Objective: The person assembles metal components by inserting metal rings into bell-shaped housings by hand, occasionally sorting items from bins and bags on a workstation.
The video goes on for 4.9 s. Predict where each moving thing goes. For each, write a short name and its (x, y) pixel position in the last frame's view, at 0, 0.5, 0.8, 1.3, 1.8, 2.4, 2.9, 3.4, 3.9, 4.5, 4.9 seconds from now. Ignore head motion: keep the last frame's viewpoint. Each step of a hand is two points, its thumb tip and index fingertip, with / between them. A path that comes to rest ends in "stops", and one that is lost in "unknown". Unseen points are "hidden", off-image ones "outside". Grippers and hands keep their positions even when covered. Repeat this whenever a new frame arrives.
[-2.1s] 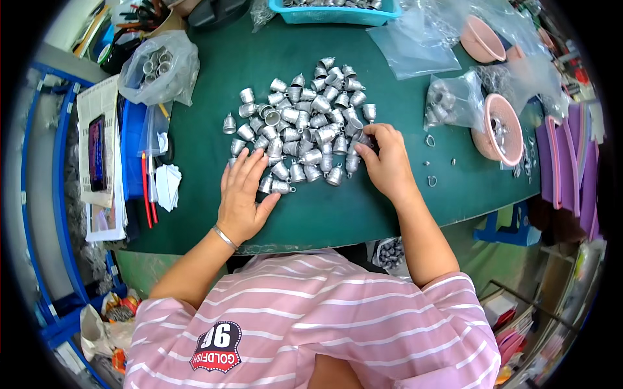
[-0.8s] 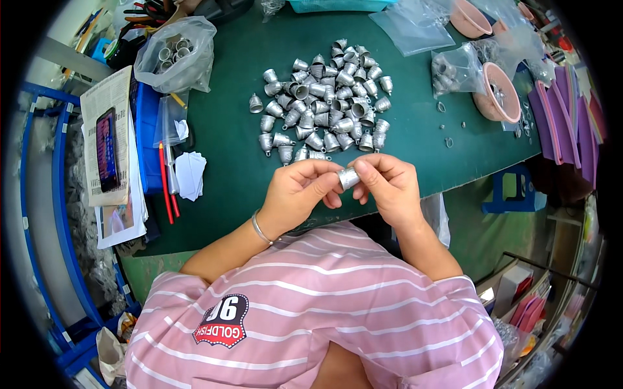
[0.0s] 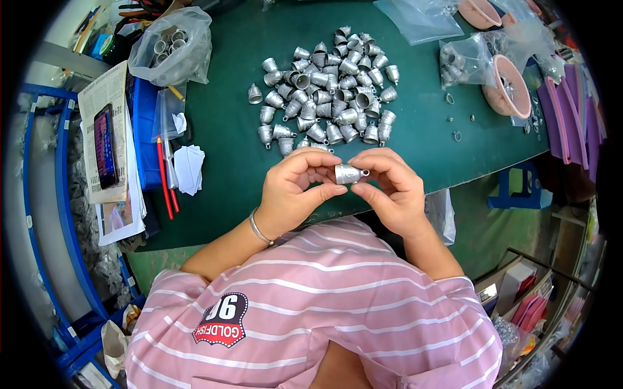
silver bell-shaped housing: (348, 174) (348, 184) (356, 188) hidden hidden hidden hidden hidden hidden hidden hidden
silver bell-shaped housing: (385, 132) (385, 132) (385, 132) (379, 131) (363, 162) (355, 173) (353, 175) (412, 168) (398, 129) (377, 162) (376, 168)
silver bell-shaped housing: (387, 118) (387, 118) (387, 118) (387, 118) (387, 118) (387, 118) (387, 118) (387, 118) (382, 122) (349, 159) (348, 165)
left hand: (339, 189)/(338, 161) (342, 195)/(343, 171) (350, 194)/(352, 175) (347, 183)/(349, 168) (354, 175)/(362, 142) (345, 182)/(348, 160) (343, 187)/(344, 162) (336, 181)/(334, 161) (337, 172)/(337, 156) (337, 169)/(339, 164) (338, 176)/(335, 162)
right hand: (355, 185)/(356, 162) (356, 187)/(354, 171) (356, 193)/(354, 177) (376, 137)/(390, 136) (372, 165)/(362, 157) (364, 182)/(359, 165) (359, 186)/(359, 167) (414, 144)/(408, 140) (378, 130)/(387, 114) (356, 170)/(353, 154) (355, 177)/(357, 156)

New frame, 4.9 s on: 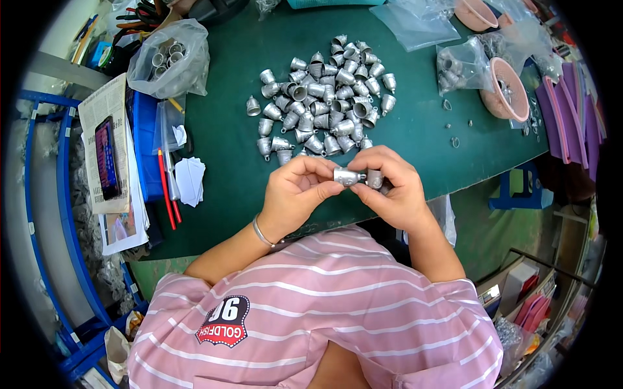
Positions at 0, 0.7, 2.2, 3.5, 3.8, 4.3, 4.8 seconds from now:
silver bell-shaped housing: (366, 144) (366, 144) (355, 176) (343, 192) (346, 193) (343, 196) (383, 181)
left hand: (336, 188)/(333, 174) (339, 197)/(334, 173) (343, 196)/(341, 162) (338, 202)/(343, 178) (341, 205)/(342, 179) (342, 208)/(339, 182) (329, 173)/(331, 160)
right hand: (353, 188)/(354, 168) (354, 190)/(353, 172) (365, 183)/(364, 168) (354, 199)/(351, 183) (358, 193)/(350, 183) (356, 199)/(351, 185) (388, 185)/(378, 168)

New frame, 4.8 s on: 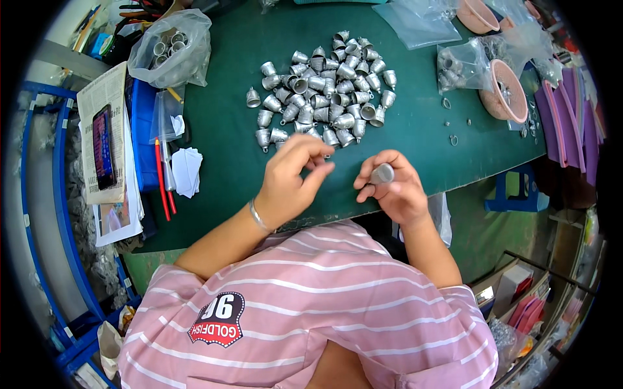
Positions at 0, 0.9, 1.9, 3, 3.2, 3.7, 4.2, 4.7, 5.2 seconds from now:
silver bell-shaped housing: (382, 174) (365, 173) (378, 190) hidden hidden hidden hidden hidden hidden
silver bell-shaped housing: (322, 156) (336, 160) (340, 177) (368, 137) (370, 143) (359, 158) hidden hidden hidden
silver bell-shaped housing: (345, 137) (345, 137) (345, 137) (353, 126) (352, 134) (341, 147) hidden hidden hidden
left hand: (327, 166)/(329, 153) (335, 166)/(336, 144) (334, 192)/(336, 162) (330, 164)/(331, 151) (327, 160)/(329, 135) (332, 158)/(339, 136) (313, 164)/(313, 153) (197, 224)/(190, 219) (173, 324)/(172, 304)
right hand: (387, 179)/(376, 161) (339, 173)/(344, 144) (351, 187)/(351, 168) (356, 135)/(364, 133) (361, 141)/(364, 136) (346, 159)/(351, 146) (374, 135)/(375, 117) (406, 77)/(406, 86) (198, 280)/(149, 252)

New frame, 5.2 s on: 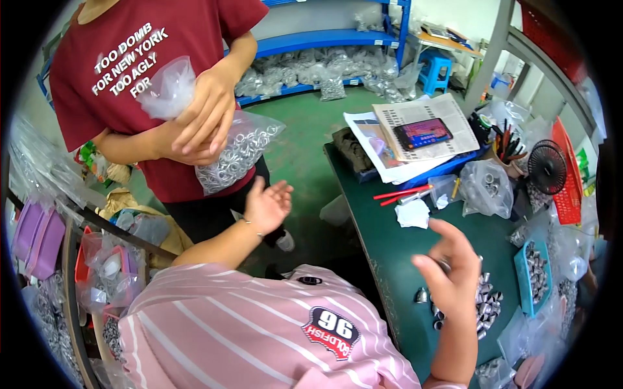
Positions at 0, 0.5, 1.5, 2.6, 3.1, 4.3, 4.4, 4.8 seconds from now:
clear plastic bag of metal rings: (229, 148) (323, 163) (530, 243) stops
left hand: (261, 177)/(284, 181) (355, 231)/(361, 179) (421, 253)/(434, 233) (392, 383)/(394, 379) (395, 378)/(398, 374) stops
right hand: (415, 261)/(434, 224) (323, 219)/(383, 140) (524, 264)/(529, 262) outside unknown

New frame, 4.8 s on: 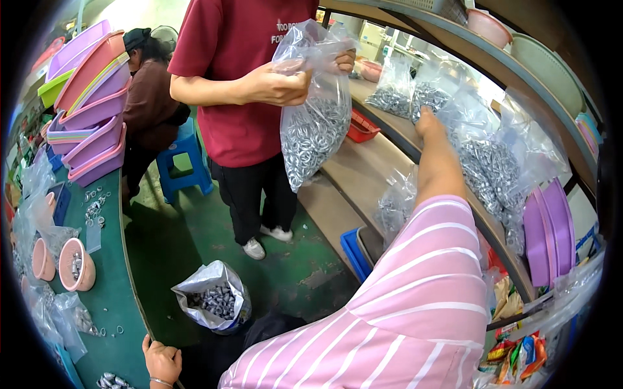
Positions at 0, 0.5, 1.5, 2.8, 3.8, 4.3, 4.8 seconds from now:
left hand: (178, 351)/(176, 352) (178, 351)/(178, 353) (176, 331)/(181, 333) (139, 377)/(119, 363) (149, 387)/(137, 377) outside outside
right hand: (426, 122)/(427, 108) (408, 135)/(408, 135) (204, 323)/(198, 317) (175, 305)/(166, 301) (226, 291)/(225, 296) (153, 330)/(146, 330) (150, 387)/(140, 386)

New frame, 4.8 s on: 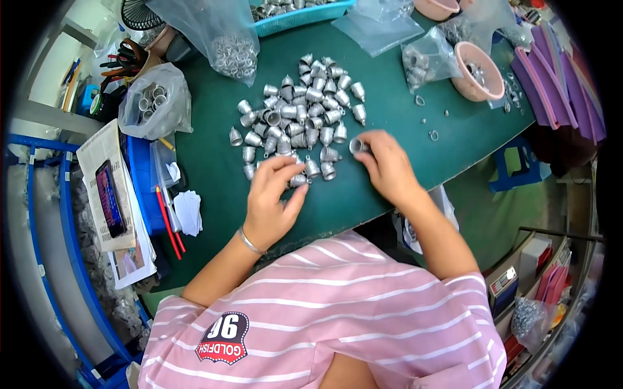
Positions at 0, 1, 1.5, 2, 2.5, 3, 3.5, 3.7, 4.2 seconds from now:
silver bell-shaped housing: (358, 146) (325, 207) (328, 209) (324, 213) (279, 200) (296, 205) (298, 208) (299, 208) (292, 210)
silver bell-shaped housing: (328, 171) (328, 171) (328, 171) (328, 171) (327, 173) (320, 201) (326, 204) (326, 206) (319, 210)
left hand: (301, 188)/(302, 168) (322, 217)/(323, 198) (326, 222)/(324, 199) (325, 223)/(323, 202) (297, 204)/(294, 185) (320, 213)/(317, 186) (321, 218)/(319, 193) (320, 220)/(318, 195) (318, 222)/(314, 200)
right hand: (360, 157)/(359, 143) (337, 216)/(336, 196) (338, 216)/(336, 195) (339, 216)/(332, 202) (350, 178)/(333, 166) (334, 209)/(327, 190) (333, 214)/(330, 194) (333, 210)/(330, 189) (338, 203)/(332, 191)

